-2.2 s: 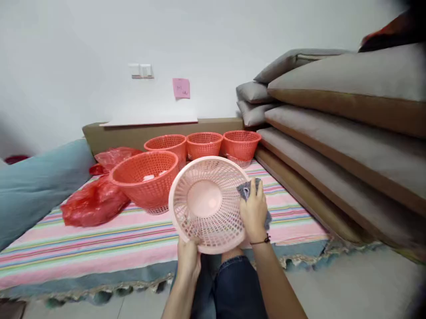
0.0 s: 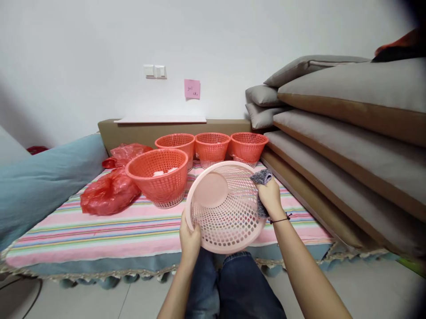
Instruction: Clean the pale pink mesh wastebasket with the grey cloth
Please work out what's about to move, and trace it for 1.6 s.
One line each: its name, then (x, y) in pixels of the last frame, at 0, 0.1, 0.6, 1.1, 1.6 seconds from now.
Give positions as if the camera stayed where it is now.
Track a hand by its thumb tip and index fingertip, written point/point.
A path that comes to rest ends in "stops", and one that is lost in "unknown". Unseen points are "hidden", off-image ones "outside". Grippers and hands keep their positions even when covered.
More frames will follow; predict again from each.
pale pink mesh wastebasket: (226, 207) (226, 206) (226, 224) (230, 220) (225, 213)
grey cloth: (262, 188) (262, 187) (246, 182) (254, 186) (249, 180)
left hand: (198, 220)/(190, 203) (197, 219)/(192, 200) (196, 201)/(203, 188) (199, 215)/(208, 195) (195, 205)/(203, 187)
right hand: (257, 180)/(257, 175) (260, 180)/(259, 172) (241, 184)/(231, 170) (250, 187)/(239, 174) (246, 183)/(238, 169)

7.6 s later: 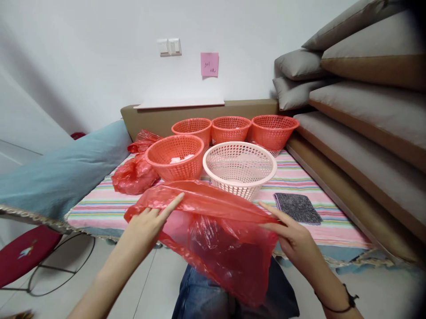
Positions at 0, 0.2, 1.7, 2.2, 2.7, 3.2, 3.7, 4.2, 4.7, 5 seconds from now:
pale pink mesh wastebasket: (240, 170) (240, 170) (240, 170) (240, 170) (240, 170) (240, 170) (242, 199) stops
red plastic bag: (210, 232) (202, 218) (266, 107) (245, 165) (243, 173) (245, 189) (245, 185) (248, 180) (245, 177) (247, 179)
left hand: (158, 219)/(175, 198) (148, 219)/(164, 188) (191, 130)/(200, 77) (204, 181)/(211, 150) (218, 185)/(207, 151) (201, 184)/(198, 167) (210, 169)/(208, 161) (218, 159)/(223, 159) (214, 156)/(215, 159) (213, 158)/(217, 157)
right hand: (276, 229)/(258, 229) (279, 223)/(275, 208) unknown

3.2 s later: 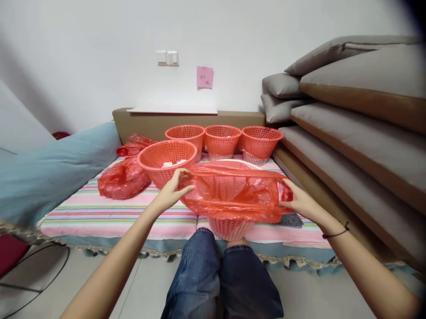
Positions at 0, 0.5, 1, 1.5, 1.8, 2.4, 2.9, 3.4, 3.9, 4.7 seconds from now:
red plastic bag: (235, 193) (235, 190) (238, 185) (235, 182) (237, 185) (232, 188) (230, 188) (228, 185) (233, 187) (227, 203)
left hand: (194, 187)/(191, 172) (203, 174)/(201, 167) (211, 165)/(215, 165) (207, 162)/(208, 165) (206, 164)/(209, 163) (218, 159)/(217, 162) unknown
right hand: (275, 201)/(272, 178) (273, 208)/(259, 195) (269, 201)/(266, 198) (262, 199)/(256, 193) (272, 172)/(265, 168) (248, 169)/(246, 162) (249, 173)/(248, 161) (251, 183)/(247, 175) (245, 220)/(245, 207) (245, 243)/(237, 240)

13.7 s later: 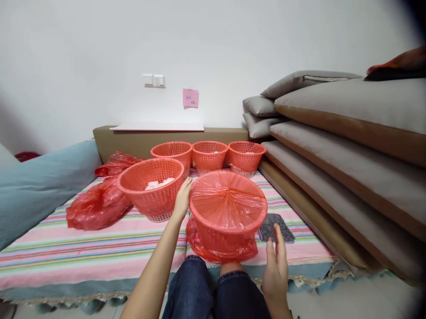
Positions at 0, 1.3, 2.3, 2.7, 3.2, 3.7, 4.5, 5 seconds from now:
pale pink mesh wastebasket: (226, 214) (216, 213) (217, 216) stops
red plastic bag: (226, 212) (217, 208) (217, 211) stops
left hand: (191, 186)/(195, 180) (200, 181)/(200, 176) (202, 187)/(194, 181) stops

